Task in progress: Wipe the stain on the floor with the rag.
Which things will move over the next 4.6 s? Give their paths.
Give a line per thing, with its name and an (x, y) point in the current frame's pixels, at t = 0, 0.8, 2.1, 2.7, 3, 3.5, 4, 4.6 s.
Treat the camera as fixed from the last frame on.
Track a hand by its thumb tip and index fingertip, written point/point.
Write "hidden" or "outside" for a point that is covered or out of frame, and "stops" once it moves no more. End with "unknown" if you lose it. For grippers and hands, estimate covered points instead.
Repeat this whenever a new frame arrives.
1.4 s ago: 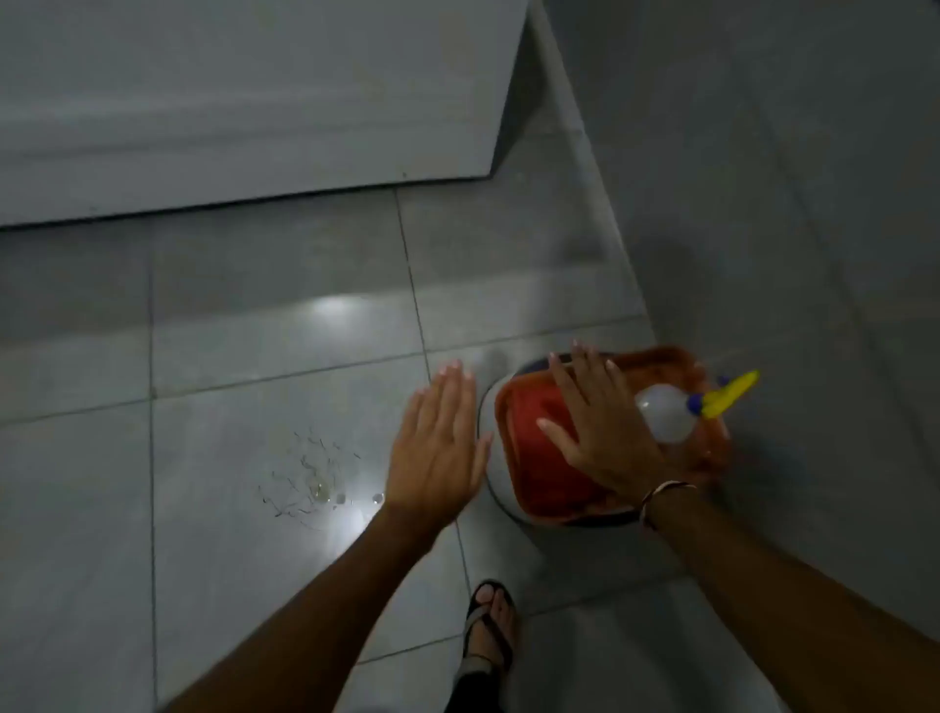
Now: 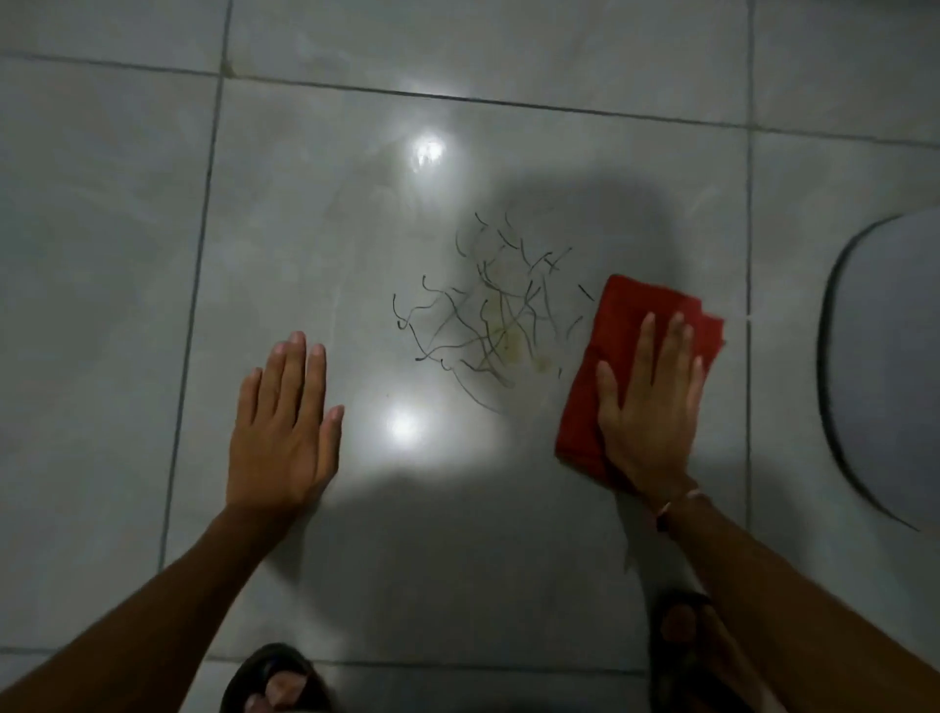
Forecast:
red folded rag: (634, 379) (618, 267) (478, 241) (430, 325) (475, 223) (591, 358) (623, 399) (628, 381)
left hand: (331, 410)/(307, 351) (312, 404)/(290, 347) stops
right hand: (597, 366)/(647, 322) (574, 258)/(609, 197) (424, 243)/(443, 178) (403, 359)/(380, 302) (436, 238)/(428, 179) (561, 376)/(549, 317) (591, 423)/(575, 368) (594, 402)/(587, 339)

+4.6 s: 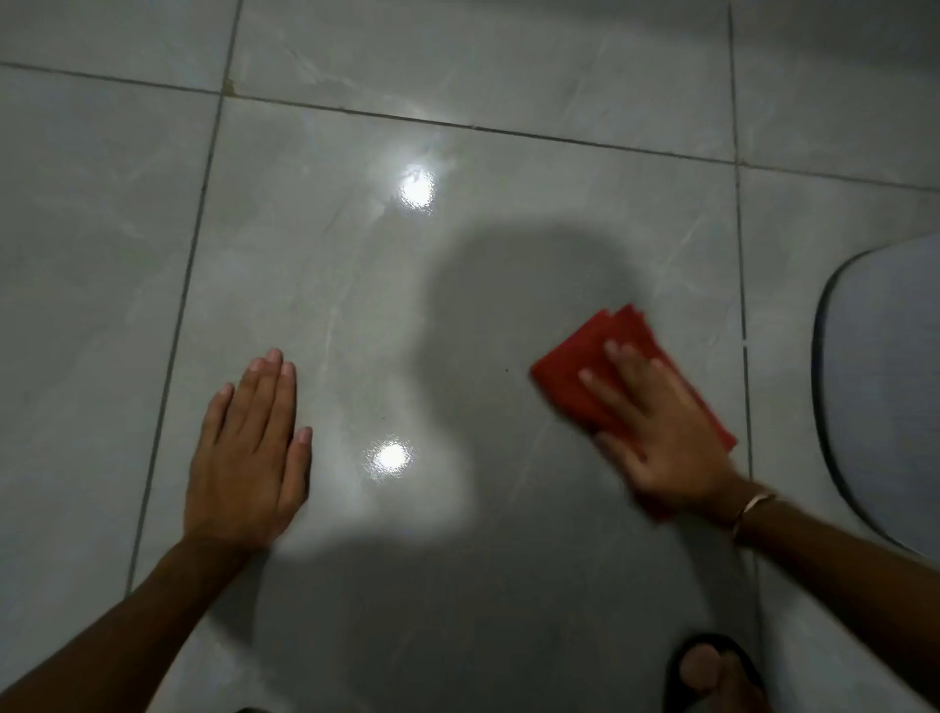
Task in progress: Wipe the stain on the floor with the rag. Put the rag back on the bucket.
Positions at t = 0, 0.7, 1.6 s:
red folded rag: (632, 404) (485, 447) outside
left hand: (299, 429)/(278, 367) (302, 430)/(282, 367) outside
right hand: (597, 426)/(589, 362) (469, 496)/(431, 447) outside

